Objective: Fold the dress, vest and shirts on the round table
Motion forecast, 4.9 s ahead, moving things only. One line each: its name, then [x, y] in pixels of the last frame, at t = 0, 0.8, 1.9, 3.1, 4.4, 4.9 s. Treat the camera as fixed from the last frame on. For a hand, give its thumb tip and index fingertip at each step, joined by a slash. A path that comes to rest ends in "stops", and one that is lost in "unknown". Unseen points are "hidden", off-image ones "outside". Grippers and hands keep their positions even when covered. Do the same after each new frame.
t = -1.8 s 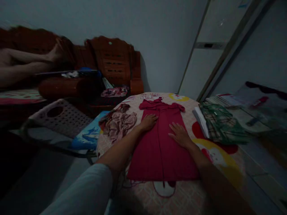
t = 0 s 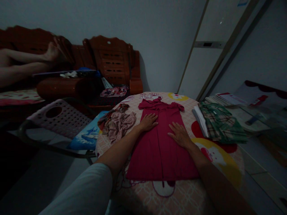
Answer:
right hand: [168, 133]/[168, 125] [168, 133]/[169, 125] [168, 133]/[169, 124] [173, 142]/[167, 141] [162, 168]/[158, 170] [162, 168]/[157, 170]

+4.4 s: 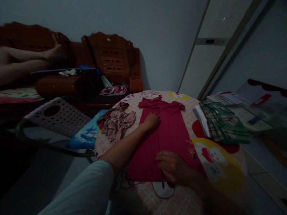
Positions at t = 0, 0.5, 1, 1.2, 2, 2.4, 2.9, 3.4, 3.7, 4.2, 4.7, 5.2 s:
left hand: [158, 120]/[158, 120] [160, 120]/[160, 119] [160, 120]/[159, 120] [158, 117]/[159, 117] [161, 119]/[163, 112] [161, 122]/[162, 114] [157, 119]/[160, 113] [160, 118]/[160, 111] [157, 118]/[161, 115] [158, 122]/[161, 124] [159, 118]/[161, 117] [158, 181]/[164, 170]
right hand: [163, 169]/[158, 171] [162, 169]/[157, 171] [162, 168]/[157, 170] [162, 167]/[158, 171] [161, 169]/[161, 174] [158, 181]/[161, 176] [164, 172]/[158, 177] [162, 171]/[163, 176] [160, 171]/[163, 176] [160, 173]/[161, 176] [178, 151]/[173, 151] [192, 183]/[177, 168]

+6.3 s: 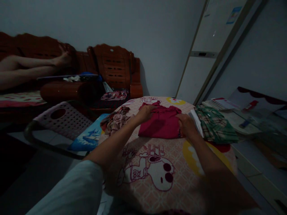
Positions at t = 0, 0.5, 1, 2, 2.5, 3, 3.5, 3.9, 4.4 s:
magenta dress: [161, 123] [161, 121] [164, 135] [164, 141] stops
left hand: [151, 115]/[157, 111] [151, 136]/[156, 134] [150, 156]/[156, 162] [153, 109]/[154, 109] [151, 109]/[152, 109] [152, 109]/[152, 109] [151, 109]/[151, 109] [151, 107]/[153, 108] [150, 106]/[152, 106]
right hand: [180, 121]/[174, 118] [178, 137]/[175, 137] unknown

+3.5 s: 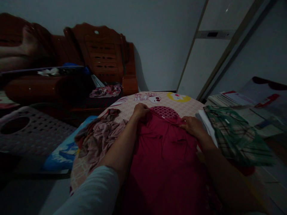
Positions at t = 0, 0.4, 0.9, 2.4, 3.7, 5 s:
left hand: [148, 111]/[148, 111] [148, 109]/[151, 109] [146, 107]/[149, 107] [147, 106]/[150, 106] [148, 112]/[150, 107] [138, 118]/[141, 115]
right hand: [181, 124]/[181, 123] [179, 123]/[180, 122] [181, 124]/[180, 122] [185, 118]/[182, 116] [178, 111]/[180, 111] [158, 136]/[156, 137]

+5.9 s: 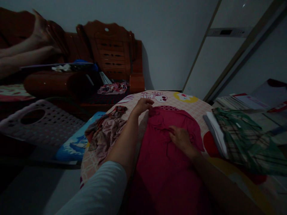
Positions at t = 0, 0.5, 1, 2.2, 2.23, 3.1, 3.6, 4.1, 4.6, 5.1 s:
left hand: [152, 107]/[155, 104] [154, 119]/[151, 119] [160, 111]/[162, 110] [151, 111]/[151, 112] [150, 111]/[151, 111] [149, 108]/[152, 108] [149, 110]/[152, 109] stops
right hand: [171, 133]/[168, 127] [169, 132]/[167, 129] [169, 131]/[169, 134] [169, 132]/[170, 135] [169, 132]/[170, 135] [171, 128]/[170, 128] [171, 128]/[166, 126] [170, 129]/[165, 128] stops

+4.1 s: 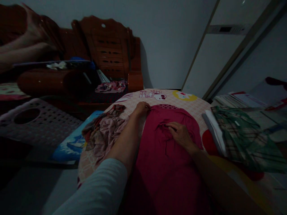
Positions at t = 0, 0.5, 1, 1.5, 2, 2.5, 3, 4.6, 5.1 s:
left hand: [148, 110]/[151, 109] [148, 111]/[151, 110] [148, 110]/[150, 109] [149, 109]/[150, 109] [148, 108]/[150, 107] [147, 111]/[151, 110] [150, 106]/[154, 105] [159, 107]/[163, 107] [167, 117]/[169, 117]
right hand: [169, 128]/[164, 127] [168, 128]/[163, 127] [168, 129]/[163, 127] [167, 129]/[164, 128] [167, 129]/[164, 128] [167, 129]/[164, 128] [168, 128]/[164, 127] [172, 127]/[169, 128] [169, 134]/[171, 137]

